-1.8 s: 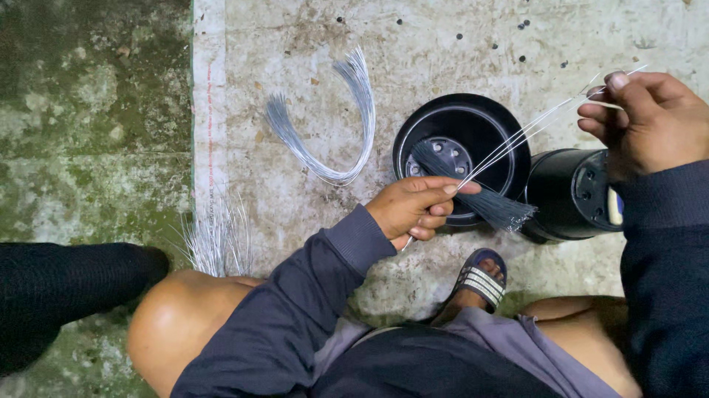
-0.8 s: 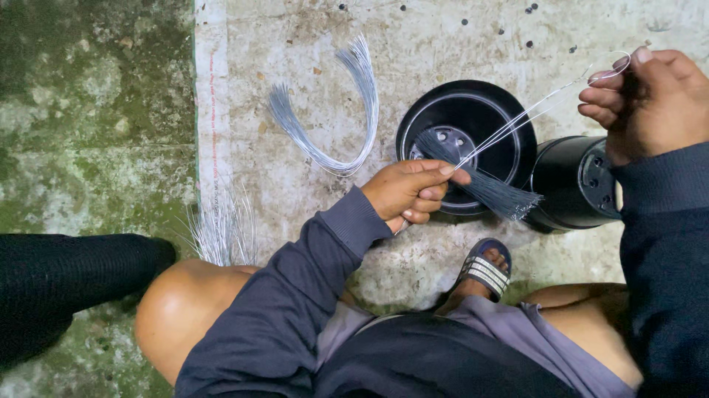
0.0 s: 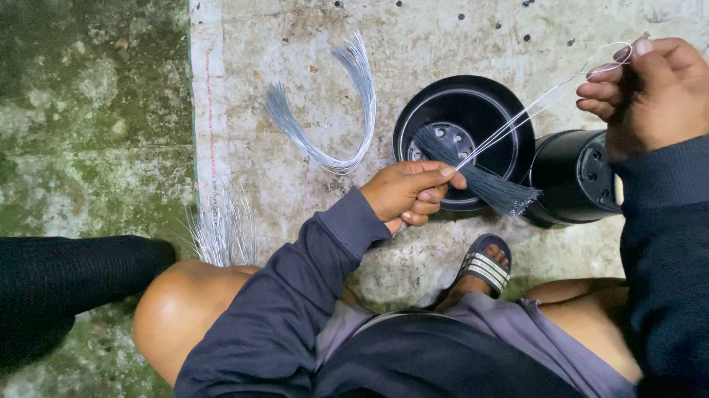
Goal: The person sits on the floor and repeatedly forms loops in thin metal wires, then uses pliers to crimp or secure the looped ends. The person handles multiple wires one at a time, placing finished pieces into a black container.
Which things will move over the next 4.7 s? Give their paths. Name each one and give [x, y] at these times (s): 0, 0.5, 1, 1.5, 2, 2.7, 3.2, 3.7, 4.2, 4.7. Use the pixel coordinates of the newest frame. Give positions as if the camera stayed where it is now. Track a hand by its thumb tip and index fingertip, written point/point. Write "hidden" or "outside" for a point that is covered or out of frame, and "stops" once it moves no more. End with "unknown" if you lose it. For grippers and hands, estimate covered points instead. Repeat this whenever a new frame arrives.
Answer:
thin silver wire strands with looped end: [510, 126] [507, 133] [503, 137] [507, 125] [499, 141] [468, 149] [454, 155] [462, 156] [450, 161] [445, 159]
left hand: [446, 171]/[458, 188] [446, 178]/[461, 190] [441, 182]/[456, 192] [437, 175]/[445, 189] [435, 184]/[440, 199] [468, 151]/[471, 160] [464, 166]/[467, 146] [466, 164]/[472, 146] [444, 165]/[447, 153] [443, 152]/[443, 150]
right hand: [641, 43]/[633, 57] [627, 53]/[621, 65] [624, 56]/[612, 67] [642, 60]/[598, 54] [595, 80]/[581, 83] [486, 146]/[478, 147] [477, 156]/[472, 164] [483, 155]/[480, 169] [466, 156]/[465, 166] [481, 147]/[470, 159]

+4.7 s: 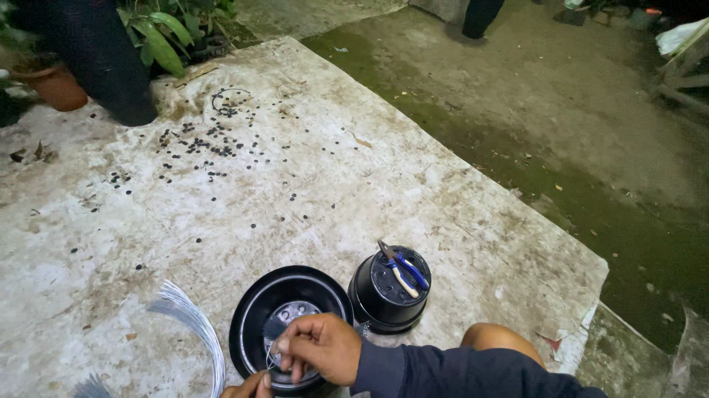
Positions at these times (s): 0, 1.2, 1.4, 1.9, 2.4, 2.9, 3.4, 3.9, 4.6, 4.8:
thin silver wire strands with looped end: [269, 367] [276, 371] [278, 369] [281, 364] [279, 367] [274, 368] [246, 386] [275, 387] [260, 379] [250, 384]
left hand: [270, 357]/[270, 355] [274, 363]/[273, 361] [277, 358]/[275, 357] [289, 348]/[288, 346] [278, 358]/[277, 355] [270, 370]/[270, 369] [254, 383]/[252, 379] outside/[285, 391] [251, 382]/[251, 375] [250, 383]/[250, 376]
right hand: [282, 346]/[283, 358] [287, 356]/[284, 358] [289, 354]/[287, 354] [290, 357]/[287, 352] [286, 355]/[285, 353] [287, 355]/[283, 357] [275, 393]/[264, 383] [296, 378]/[292, 374] [289, 372]/[286, 377] [281, 380]/[279, 374]

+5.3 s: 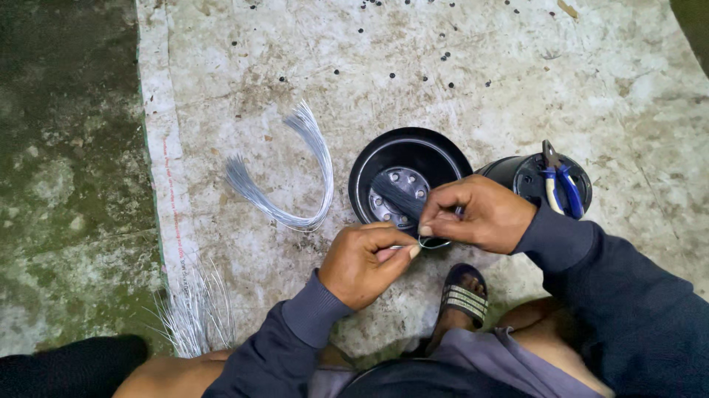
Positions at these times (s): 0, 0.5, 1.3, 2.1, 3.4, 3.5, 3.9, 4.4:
thin silver wire strands with looped end: [403, 247] [389, 219] [403, 253] [388, 223] [383, 236] [381, 236] [396, 249] [395, 251]
left hand: [413, 251]/[413, 248] [388, 219]/[389, 216] [411, 257]/[413, 253] [392, 229]/[391, 217] [391, 239]/[389, 236] [391, 240]/[388, 236] [405, 255]/[394, 253] [405, 256]/[400, 253]
right hand: [431, 233]/[430, 231] [417, 226]/[410, 229] [424, 238]/[425, 241] [413, 234]/[409, 232] [415, 244]/[413, 226] [414, 243]/[413, 225] [419, 255]/[417, 244] [427, 261]/[421, 256]

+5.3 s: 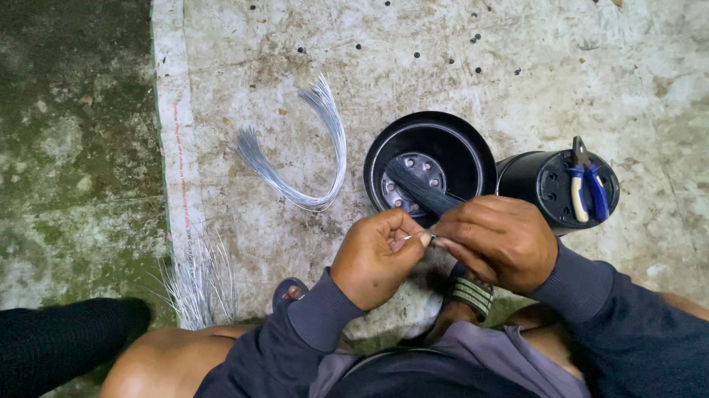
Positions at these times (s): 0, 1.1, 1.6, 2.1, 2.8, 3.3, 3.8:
thin silver wire strands with looped end: [409, 238] [432, 238] [386, 175] [408, 189] [414, 80] [435, 110] [441, 115]
blue and cream handled pliers: [585, 178] [585, 178] [585, 178] [585, 178] [579, 156] [428, 218] [430, 227]
left hand: [425, 240]/[423, 246] [432, 247]/[429, 240] [411, 219]/[400, 211] [402, 217]/[406, 211] [372, 205]/[369, 198] [370, 205]/[369, 197] [380, 209]/[379, 201]
right hand: [445, 246]/[439, 233] [459, 225]/[458, 242] [462, 203]/[452, 213] [479, 178]/[483, 179] [556, 154]/[586, 150] [433, 237]/[443, 236] [428, 244]/[422, 215]

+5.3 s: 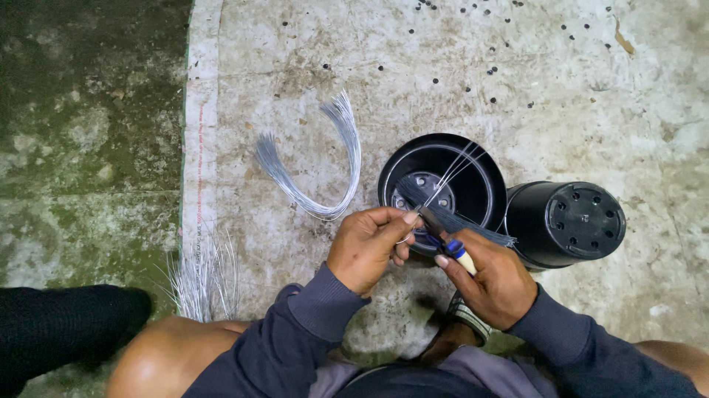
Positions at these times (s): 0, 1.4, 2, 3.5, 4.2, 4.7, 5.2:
thin silver wire strands with looped end: [456, 164] [451, 161] [459, 157] [469, 147] [477, 137] [462, 127] [472, 136]
blue and cream handled pliers: [451, 245] [450, 242] [447, 241] [449, 242] [450, 241] [548, 172] [585, 196]
left hand: [411, 217]/[419, 227] [409, 217]/[419, 223] [404, 232]/[407, 209] [410, 213]/[415, 214] [409, 211]/[414, 217] [411, 213]/[419, 211] [408, 220]/[423, 222]
right hand: [440, 261]/[440, 241] [441, 257]/[441, 235] [440, 260]/[440, 235] [438, 258]/[439, 236] [442, 255]/[440, 227] [533, 181]/[557, 181] [561, 204]/[598, 192]

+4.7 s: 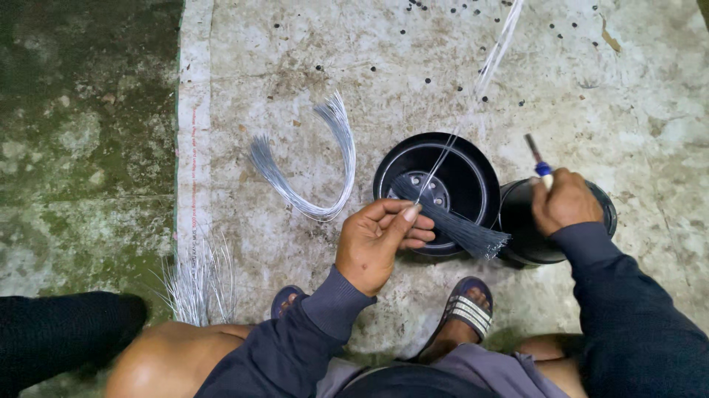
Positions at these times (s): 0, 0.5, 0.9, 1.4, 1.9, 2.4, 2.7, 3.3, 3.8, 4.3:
thin silver wire strands with looped end: [459, 127] [469, 136] [528, 172] [523, 188] [489, 177] hidden hidden hidden hidden hidden
blue and cream handled pliers: [543, 169] [579, 192] [580, 198] stops
left hand: [410, 213]/[418, 211] [408, 220]/[422, 222] [437, 245]/[447, 251] [446, 256]/[445, 261] [426, 244]/[428, 244] [230, 222]/[229, 224] [212, 292]/[206, 297] [319, 238]/[315, 223] [340, 213]/[332, 187] [341, 192]/[339, 192]
right hand: [529, 178]/[552, 178] [556, 201]/[592, 188] [486, 211]/[468, 207] [475, 218]/[463, 218] [469, 221]/[458, 206] [465, 238]/[461, 222] [453, 246]/[453, 229] [490, 216]/[493, 201] [470, 242]/[468, 213] [472, 235]/[471, 206]

